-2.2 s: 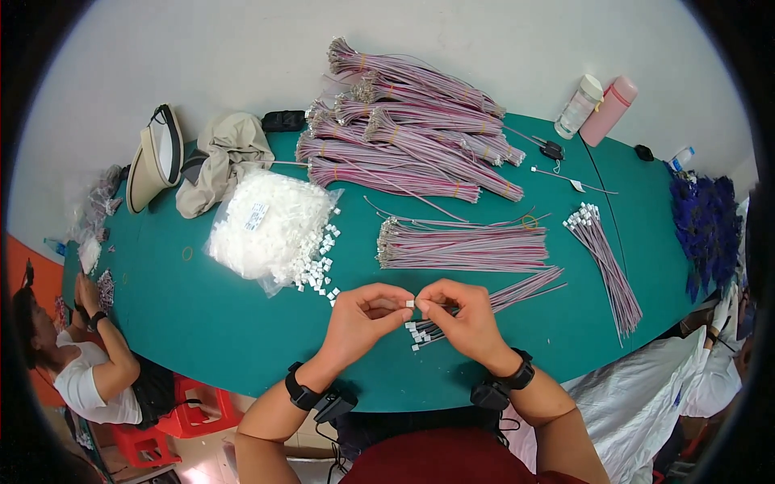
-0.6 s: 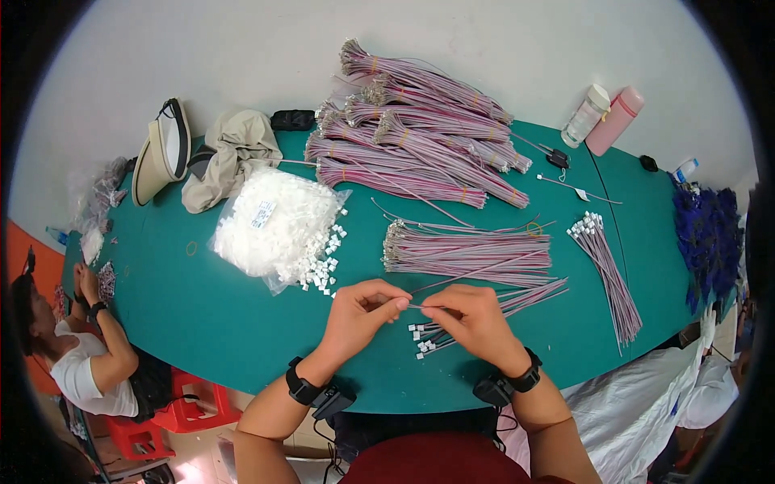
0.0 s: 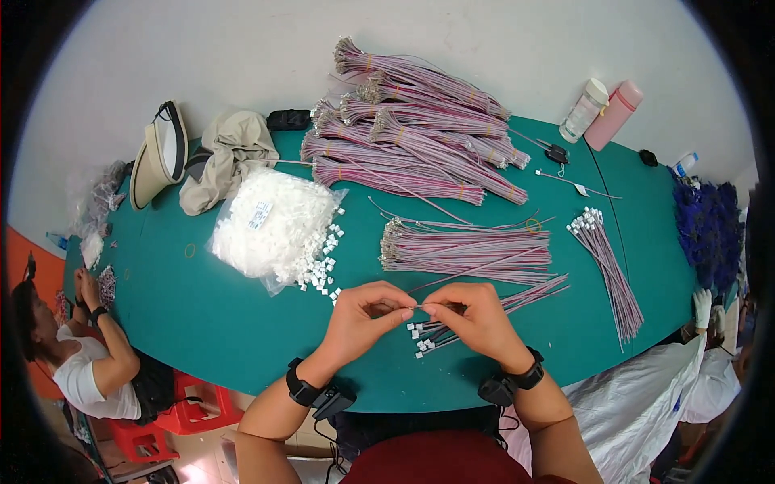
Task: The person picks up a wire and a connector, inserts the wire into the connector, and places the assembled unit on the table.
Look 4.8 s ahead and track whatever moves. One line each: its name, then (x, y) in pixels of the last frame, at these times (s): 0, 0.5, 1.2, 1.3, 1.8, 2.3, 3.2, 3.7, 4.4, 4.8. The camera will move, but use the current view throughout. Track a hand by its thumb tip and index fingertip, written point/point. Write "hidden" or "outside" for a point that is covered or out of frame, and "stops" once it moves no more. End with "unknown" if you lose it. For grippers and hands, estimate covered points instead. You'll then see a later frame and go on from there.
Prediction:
small white connector: hidden (338, 295) (406, 302) (407, 303) (407, 302) (408, 305) (409, 307) stops
left hand: (408, 314)/(411, 303) (353, 301)/(355, 289) (402, 307)/(407, 299) (403, 308)/(409, 298) (401, 303)/(407, 295) (403, 307)/(407, 298) (407, 311)/(408, 306) (405, 306)/(409, 296) (405, 311)/(408, 302) (405, 313)/(408, 304)

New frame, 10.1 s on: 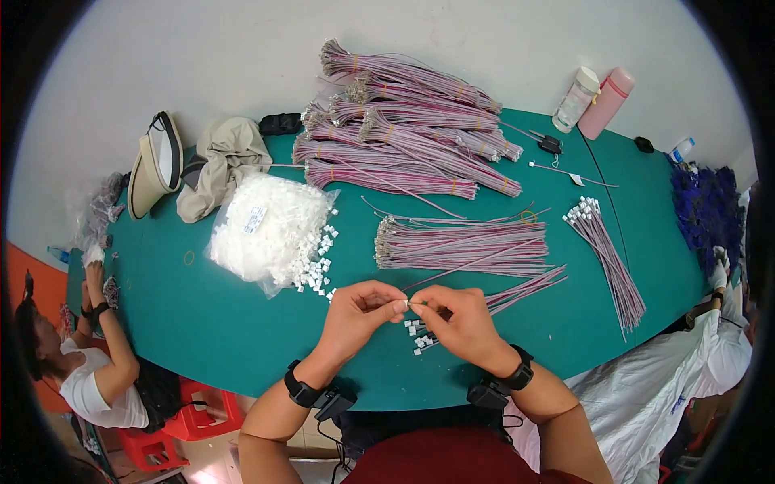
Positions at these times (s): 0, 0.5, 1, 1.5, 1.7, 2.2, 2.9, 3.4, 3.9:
left hand: (402, 305)/(403, 297) (406, 309)/(407, 302) (405, 311)/(407, 296) (404, 312)/(406, 296) (405, 312)/(406, 298) (407, 309)/(410, 303) (407, 314)/(406, 310) (393, 298)/(389, 290) (397, 299)/(393, 299)
right hand: (419, 307)/(416, 305) (418, 311)/(415, 308) (419, 306)/(417, 300) (420, 304)/(418, 300) (419, 306)/(418, 302) (419, 310)/(417, 310) (430, 311)/(435, 307) (434, 292)/(432, 280) (436, 292)/(436, 285)

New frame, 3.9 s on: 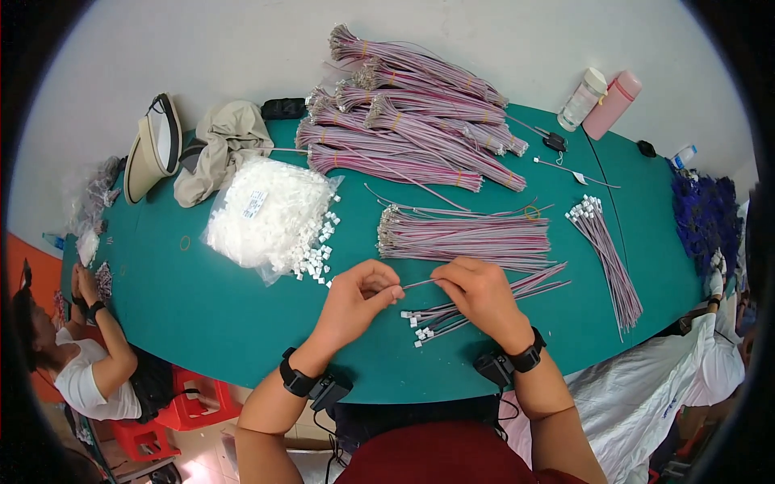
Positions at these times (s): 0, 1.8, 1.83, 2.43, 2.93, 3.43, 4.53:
pink and grey wire: (475, 269) (493, 288) stops
small white connector: hidden (338, 288) (342, 291) (401, 289) (404, 293) (405, 295) (404, 300)
left hand: (398, 290)/(395, 290) (349, 291)/(349, 281) (348, 294)/(349, 284) (396, 290)/(400, 285) (398, 292)/(403, 285) (401, 296)/(405, 286) (402, 301)/(403, 293)
right hand: (438, 284)/(439, 277) (425, 295)/(425, 290) (424, 296)/(426, 291) (424, 296)/(422, 292) (423, 298)/(423, 293) (422, 298)/(423, 294) (421, 303)/(422, 301)

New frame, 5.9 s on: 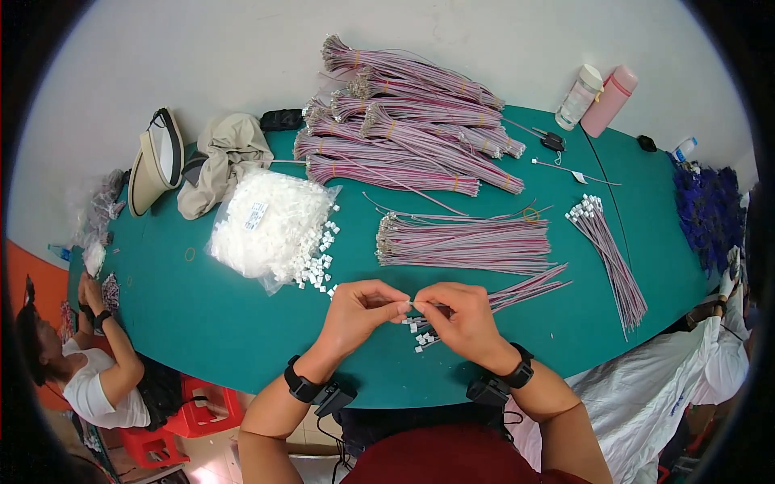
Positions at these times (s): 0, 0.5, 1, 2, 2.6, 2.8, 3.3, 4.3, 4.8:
small white connector: (407, 304) (409, 303) (409, 304) (407, 300) (409, 301) (408, 300) (411, 303) (416, 319) hidden
left hand: (404, 308)/(405, 300) (406, 306)/(408, 298) (406, 304)/(409, 297) (402, 297)/(406, 293) (402, 300)/(408, 293) (405, 305)/(407, 295) (405, 308)/(408, 299) (412, 321)/(412, 313) (395, 296)/(392, 283)
right hand: (421, 305)/(422, 302) (422, 304)/(422, 300) (421, 304)/(420, 300) (421, 303)/(420, 298) (422, 303)/(420, 297) (421, 303)/(419, 296) (420, 304)/(418, 299) (437, 312)/(437, 303) (458, 277)/(459, 268)

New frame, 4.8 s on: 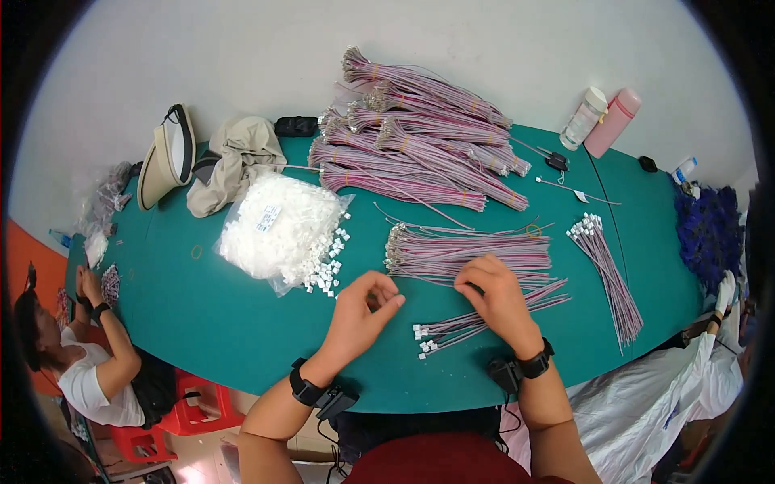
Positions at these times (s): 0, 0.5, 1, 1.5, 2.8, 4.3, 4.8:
pink and grey wire: (464, 284) (468, 281) (468, 286) (493, 303) (497, 305) stops
left hand: (401, 305)/(398, 291) (393, 288)/(394, 275) (398, 292)/(399, 292) (415, 319)/(411, 317) (361, 307)/(358, 300) (404, 298)/(410, 293) (405, 304)/(409, 298)
right hand: (462, 288)/(464, 280) (466, 301)/(468, 294) (472, 293)/(474, 285) (431, 324)/(427, 314) (430, 317)/(430, 311) (432, 308)/(431, 300) (431, 309)/(431, 304)

